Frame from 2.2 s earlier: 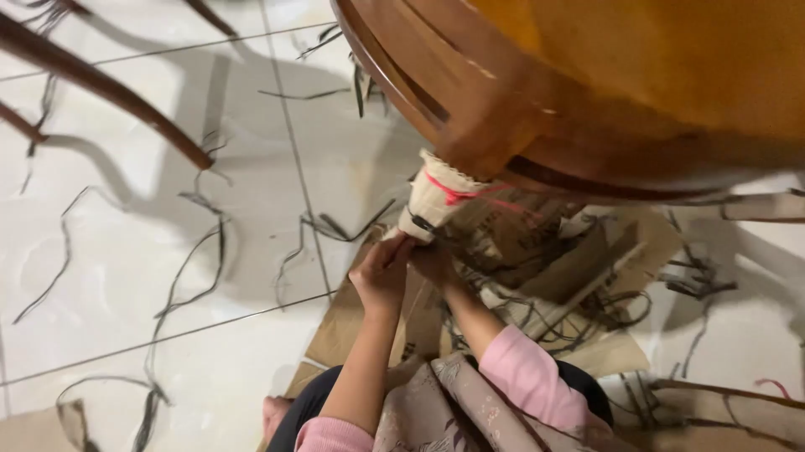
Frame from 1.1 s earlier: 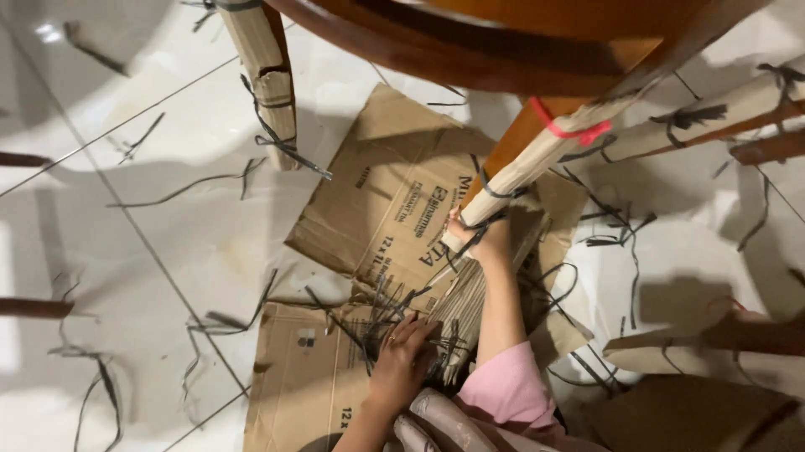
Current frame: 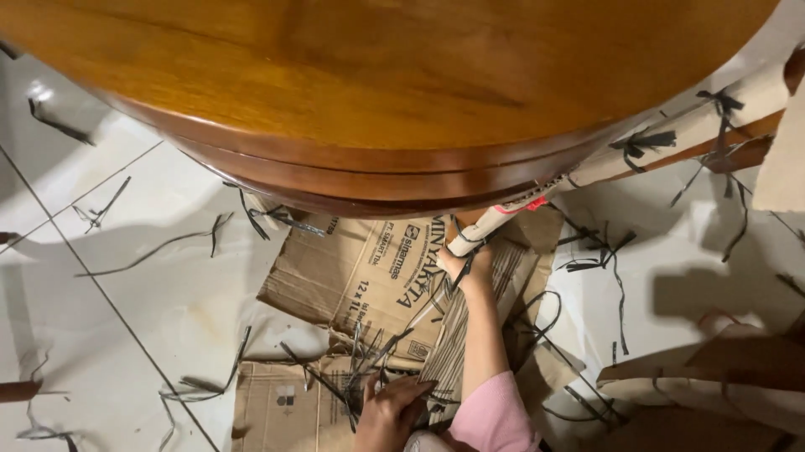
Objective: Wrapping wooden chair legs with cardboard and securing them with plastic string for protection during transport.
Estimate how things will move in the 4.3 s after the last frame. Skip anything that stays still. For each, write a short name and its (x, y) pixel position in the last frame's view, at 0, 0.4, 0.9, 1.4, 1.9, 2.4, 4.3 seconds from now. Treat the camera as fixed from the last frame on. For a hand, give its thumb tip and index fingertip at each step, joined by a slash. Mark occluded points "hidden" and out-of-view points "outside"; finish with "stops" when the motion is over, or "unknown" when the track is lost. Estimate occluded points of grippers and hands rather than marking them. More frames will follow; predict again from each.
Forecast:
wooden side table with curved legs: (15, 333) (15, 333) (15, 333) (15, 333) (15, 333) (15, 333) outside
left hand: (421, 408)/(431, 385) (420, 395)/(427, 374) (407, 371)/(402, 329) outside/(259, 436) outside outside outside
right hand: (445, 249)/(456, 237) (447, 255)/(466, 226) (438, 361)/(448, 337) (455, 381)/(454, 381) (450, 383)/(443, 380) (475, 407)/(468, 412) outside

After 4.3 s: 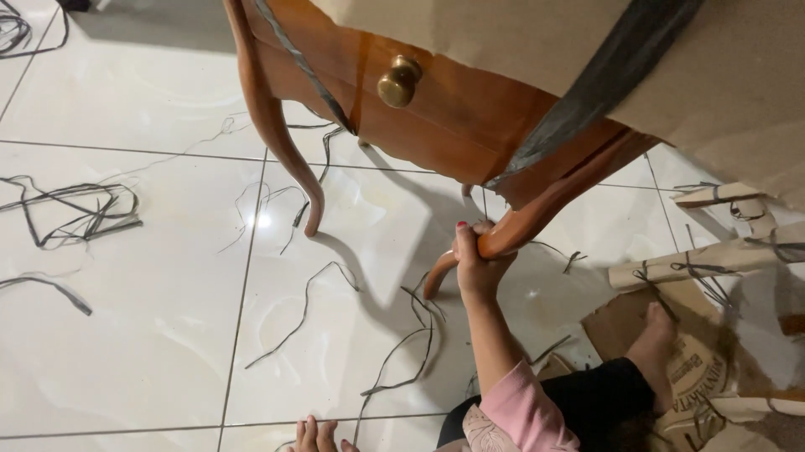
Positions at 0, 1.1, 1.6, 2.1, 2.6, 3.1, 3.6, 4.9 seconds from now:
wooden side table with curved legs: (453, 100) (444, 151) (419, 166) (481, 171) (498, 146) (515, 200) (472, 144) (473, 161)
left hand: (347, 441)/(335, 424) (294, 362)/(286, 353) (327, 347)/(313, 332) (422, 412)/(421, 394) (415, 414)/(417, 407) (362, 302)/(377, 268) (418, 337)/(416, 305) (495, 324)/(467, 287)
right hand: (463, 229)/(470, 246) (468, 266)/(472, 278) (465, 280)/(469, 289) (527, 266)/(533, 279) (513, 271)/(529, 273) (491, 314)/(511, 299) (533, 239)/(571, 212) (470, 390)/(486, 369)

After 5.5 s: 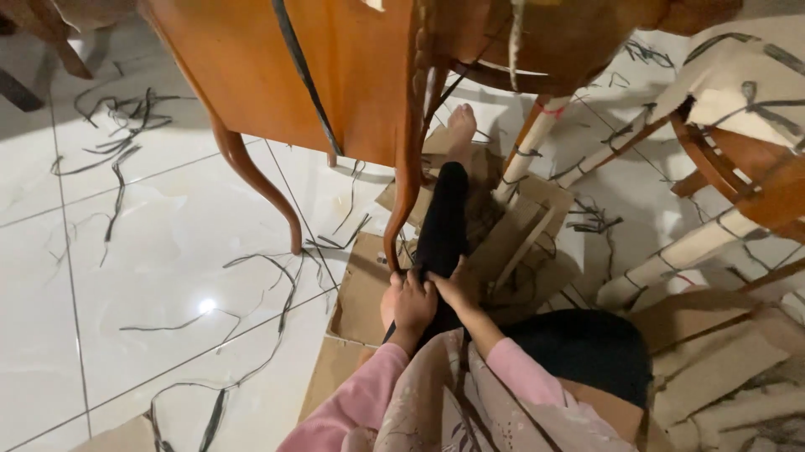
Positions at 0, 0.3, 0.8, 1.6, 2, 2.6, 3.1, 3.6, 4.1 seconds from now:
black plastic string: hidden hidden hidden (491, 257) (491, 257) (491, 257) (506, 255) (505, 233) (488, 242)
left hand: (427, 284)/(419, 275) (426, 404)/(419, 359) (404, 295)/(410, 285) (491, 314)/(490, 311) (497, 305)/(494, 305) (486, 300)/(479, 304) (496, 284)/(484, 271) (494, 255)/(491, 245) (530, 278)/(510, 274)
right hand: (430, 270)/(461, 257) (442, 258)/(469, 244) (409, 271)/(408, 270) (516, 307)/(514, 296) (505, 303)/(506, 297) (488, 266)/(485, 263) (517, 243)/(513, 248) (539, 235)/(533, 240) (491, 249)/(497, 250)

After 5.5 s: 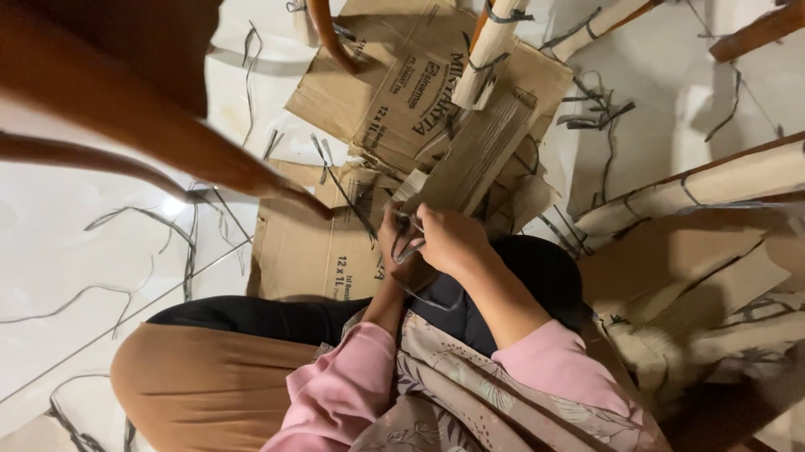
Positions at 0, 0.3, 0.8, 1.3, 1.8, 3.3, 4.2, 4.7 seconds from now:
creased cardboard strip: (475, 157) (427, 186) (316, 256) (294, 250) (246, 292) (280, 189) (295, 176) (221, 193)
black plastic string: (409, 251) (371, 260) (371, 258) (347, 243) (353, 265) (355, 160) (386, 174) (355, 200)
left hand: (415, 213)/(407, 203) (372, 211)/(361, 218) (323, 289)/(326, 273) (352, 295)/(350, 266) (225, 280)/(226, 222) (260, 158)/(249, 158) (250, 180)/(238, 159) (276, 198)/(197, 164)
right hand: (422, 240)/(425, 224) (396, 269)/(389, 216) (366, 256)/(355, 255) (369, 257)/(346, 235) (352, 266)/(324, 259) (334, 137)/(324, 136) (378, 138)/(366, 176) (320, 183)/(326, 151)

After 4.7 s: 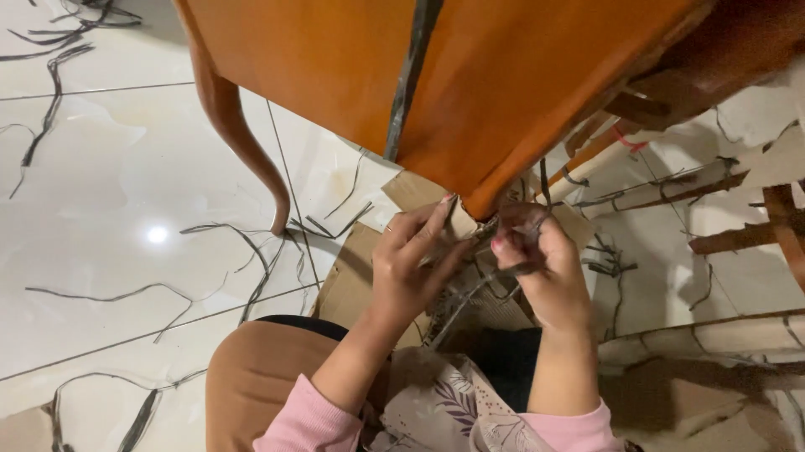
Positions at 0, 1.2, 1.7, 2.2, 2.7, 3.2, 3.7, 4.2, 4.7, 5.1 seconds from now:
creased cardboard strip: (465, 222) (480, 214) (471, 222) (472, 222) (477, 216) stops
black plastic string: (493, 257) (512, 237) (490, 226) (484, 231) (484, 244) (491, 250) (496, 250) (490, 255) (493, 247) (484, 262)
left hand: (469, 237)/(447, 199) (468, 233)/(450, 205) (446, 218)/(432, 219) (458, 223)/(448, 214) (467, 242)/(478, 237) (495, 259)/(502, 235) (488, 254)/(497, 243) (479, 263)/(493, 267) (492, 260)/(484, 269) (477, 255)/(475, 261)
right hand: (496, 236)/(502, 215) (516, 215)/(508, 199) (493, 216)/(489, 199) (494, 217)/(491, 199) (496, 238)/(491, 249) (489, 261)/(479, 275) (508, 245)/(505, 244) (508, 256)/(510, 243) (504, 265)/(503, 239) (497, 272)/(499, 275)

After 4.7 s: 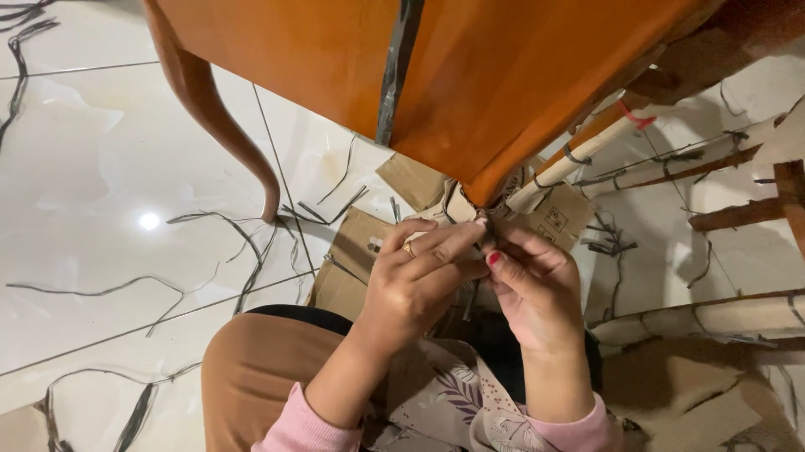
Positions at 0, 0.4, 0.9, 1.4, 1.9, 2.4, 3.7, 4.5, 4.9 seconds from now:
black plastic string: (484, 239) (476, 256) (466, 232) (462, 223) (477, 228) (476, 243) (470, 226) (457, 213) (462, 217)
left hand: (484, 255)/(476, 264) (468, 249)/(466, 256) (435, 217)/(432, 227) (452, 226)/(430, 211) (451, 218)/(467, 239) (462, 218)/(464, 229) (461, 236)/(431, 182) (455, 234)/(431, 257) (466, 239)/(420, 195)
right hand: (496, 256)/(495, 228) (489, 266)/(492, 268) (522, 229)/(503, 243) (496, 208)/(492, 218) (501, 209)/(488, 218) (493, 269)/(469, 281) (484, 226)/(476, 229) (481, 220)/(471, 227) (486, 233)/(481, 237)

